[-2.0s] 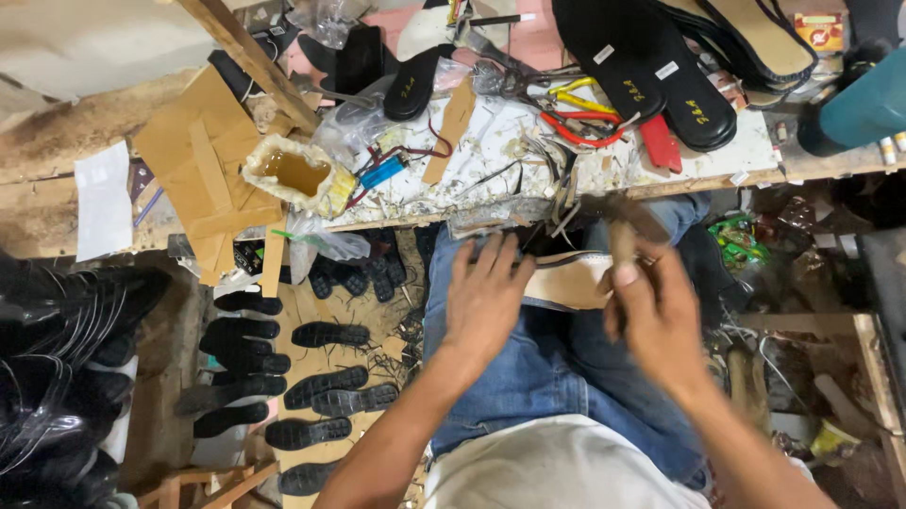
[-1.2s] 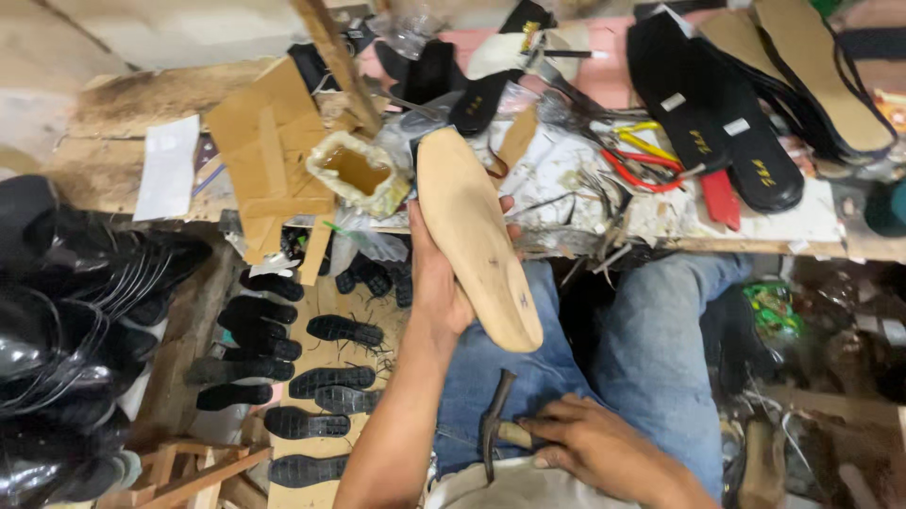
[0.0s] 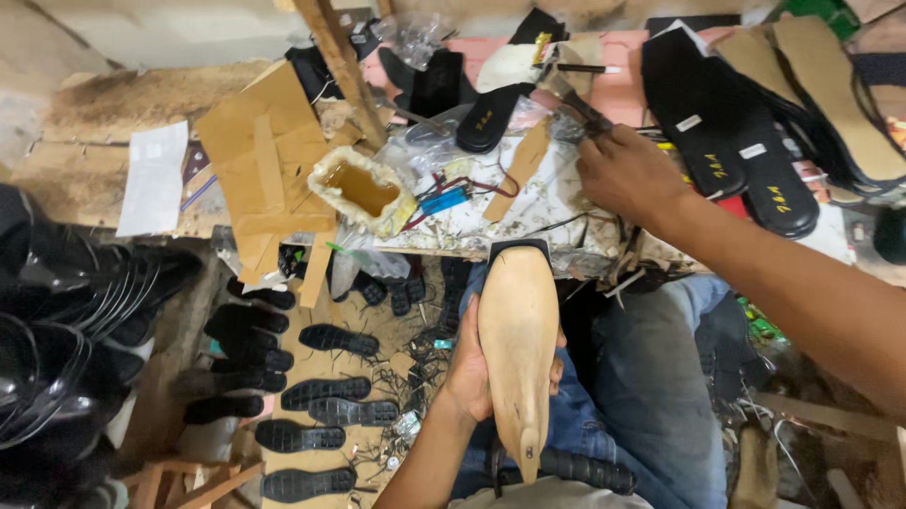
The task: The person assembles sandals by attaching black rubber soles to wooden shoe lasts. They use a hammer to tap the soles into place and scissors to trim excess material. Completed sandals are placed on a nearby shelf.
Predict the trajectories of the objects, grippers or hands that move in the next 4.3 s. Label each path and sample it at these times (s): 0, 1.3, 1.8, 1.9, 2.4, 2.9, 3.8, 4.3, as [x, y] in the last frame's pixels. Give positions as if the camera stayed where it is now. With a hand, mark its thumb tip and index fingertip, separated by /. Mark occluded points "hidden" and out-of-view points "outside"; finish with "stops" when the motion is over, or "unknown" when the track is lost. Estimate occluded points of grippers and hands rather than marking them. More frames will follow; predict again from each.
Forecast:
wooden shoe last with black-edged sole: [518, 346] [661, 356] [670, 357] [672, 362] [671, 360] [671, 361] [551, 291] [547, 308]
hammer with black-wrapped handle: [566, 467] [566, 467] [566, 467] [560, 463] [845, 461] [801, 446] [572, 460] [572, 460]
left hand: [468, 294]/[553, 317] [690, 400]/[697, 318] [687, 398]/[702, 324] [689, 405]/[715, 339] [695, 400]/[702, 324] [693, 403]/[702, 328] [495, 244]/[571, 223] [472, 251]/[523, 237]
right hand: [597, 176]/[602, 173] [721, 364]/[722, 358] [618, 477]/[617, 448] [597, 503]/[591, 462] [831, 494]/[832, 443] [776, 464]/[784, 424] [591, 436]/[625, 354] [601, 432]/[593, 337]

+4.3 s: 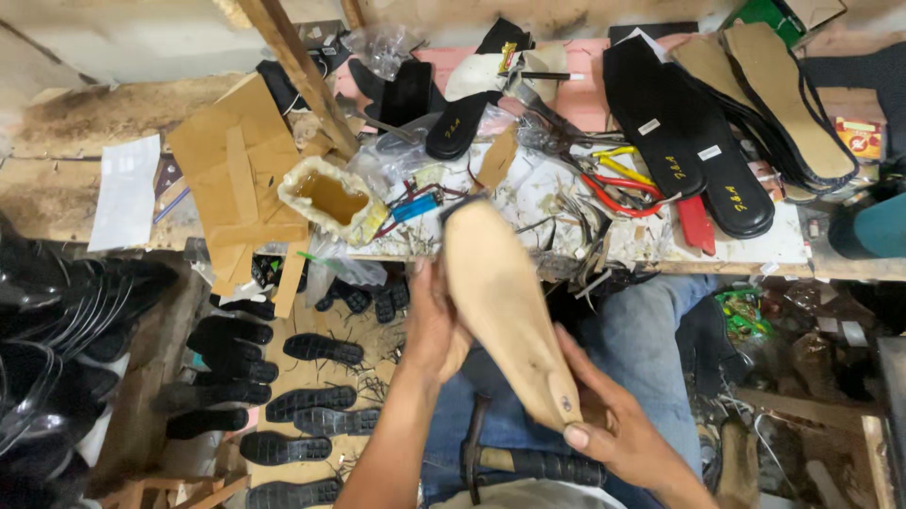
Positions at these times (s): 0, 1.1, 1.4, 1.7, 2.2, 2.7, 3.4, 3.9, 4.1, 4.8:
wooden shoe last with black-edged sole: [507, 311] [472, 357] [473, 360] [476, 361] [538, 345] [535, 355] [477, 363] [505, 375] [525, 408] [413, 260]
scissors with red and yellow handles: [609, 177] [640, 184] [703, 162] [727, 159] [590, 335] [595, 333] [624, 347] [631, 301] [612, 305] [577, 355]
left hand: [431, 257]/[483, 241] [462, 304]/[462, 290] [459, 306]/[457, 293] [460, 300]/[448, 281] [511, 274]/[520, 248] [529, 299]/[540, 269] [535, 343]/[535, 309] [563, 355]/[564, 296] [568, 330]/[563, 274] [504, 307]/[481, 266]
right hand: [558, 431]/[554, 338] [668, 199]/[656, 157] [703, 177]/[707, 166] [706, 194]/[692, 182] [593, 400]/[600, 301] [600, 373]/[605, 308] [642, 398]/[629, 332] [618, 358]/[614, 314] [601, 336]/[595, 323] [572, 409]/[590, 319]

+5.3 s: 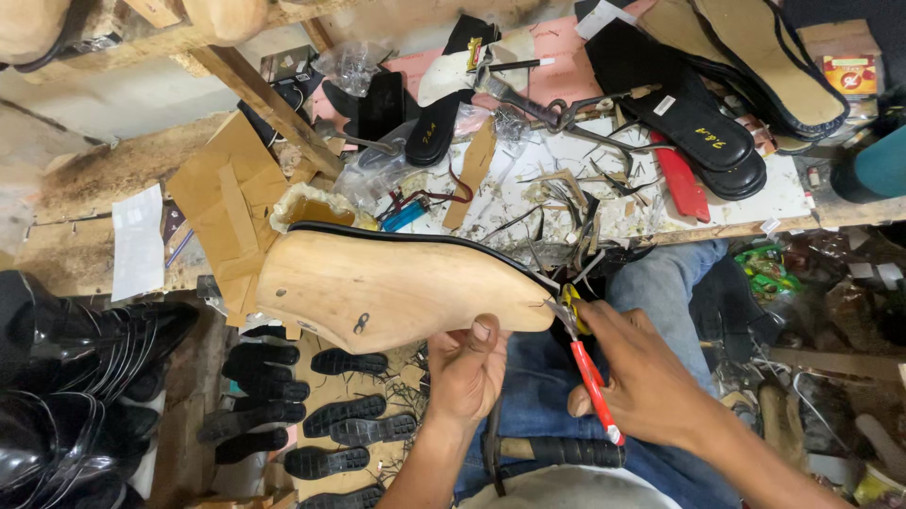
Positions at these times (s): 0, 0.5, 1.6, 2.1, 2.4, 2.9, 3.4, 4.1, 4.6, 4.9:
wooden shoe last with black-edged sole: [396, 287] [368, 289] [415, 301] [525, 310] [570, 320] [494, 286] [477, 272] [111, 298] outside outside
scissors with red and yellow handles: [576, 336] [589, 344] [580, 342] [630, 167] [618, 173] stops
left hand: [487, 325]/[475, 284] [470, 344]/[471, 323] [497, 372]/[493, 343] [537, 405]/[527, 309] [464, 331]/[463, 271] [372, 302]/[422, 241] [316, 341]/[400, 262] [184, 344]/[173, 322] outside outside
right hand: [567, 406]/[573, 303] [597, 385]/[590, 324] [583, 377]/[579, 331] [598, 216]/[592, 152] [657, 226]/[612, 200] [608, 418]/[560, 308] [550, 334]/[532, 268] [504, 354]/[477, 311] [547, 334]/[538, 306] [554, 332]/[540, 296]

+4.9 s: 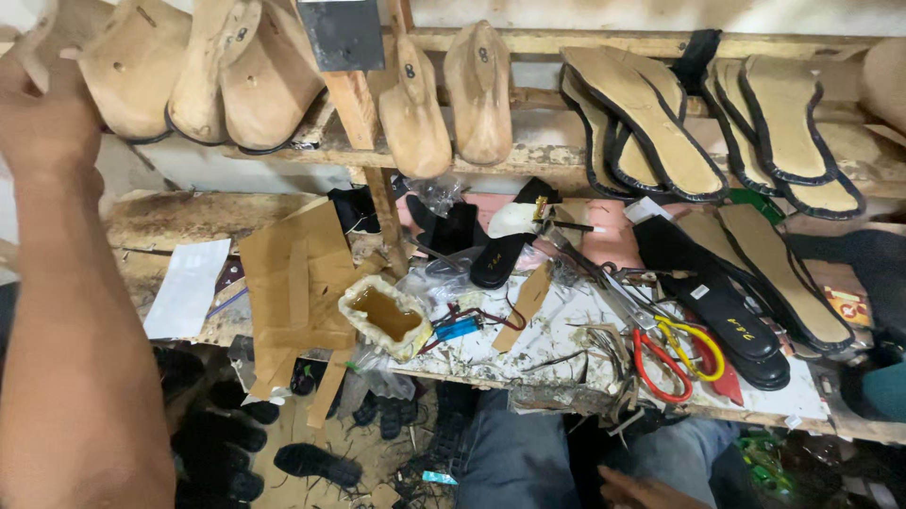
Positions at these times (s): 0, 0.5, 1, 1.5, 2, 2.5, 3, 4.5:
wooden shoe last with black-edged sole: [64, 42] [71, 66] [71, 66] hidden hidden hidden hidden hidden
bare wooden shoe last: [478, 96] [473, 83] [463, 275] outside outside outside outside outside
black insole with gold lettering: [705, 290] [705, 290] [705, 290] [705, 290] [703, 280] [725, 254] [583, 372] [542, 361]
left hand: [63, 4]/outside [297, 300]/[282, 243] [442, 355]/[451, 290] [656, 376]/[651, 334] [684, 498]/[684, 464] [634, 467]/[636, 444] [659, 412]/[656, 386] [566, 381]/[567, 366]
right hand: [597, 481]/[581, 439] [453, 101]/[501, 17] [547, 429]/[579, 350] outside/[646, 503] [730, 334]/[760, 303] [776, 327]/[793, 312] [682, 447]/[713, 389] [669, 498]/[646, 450]

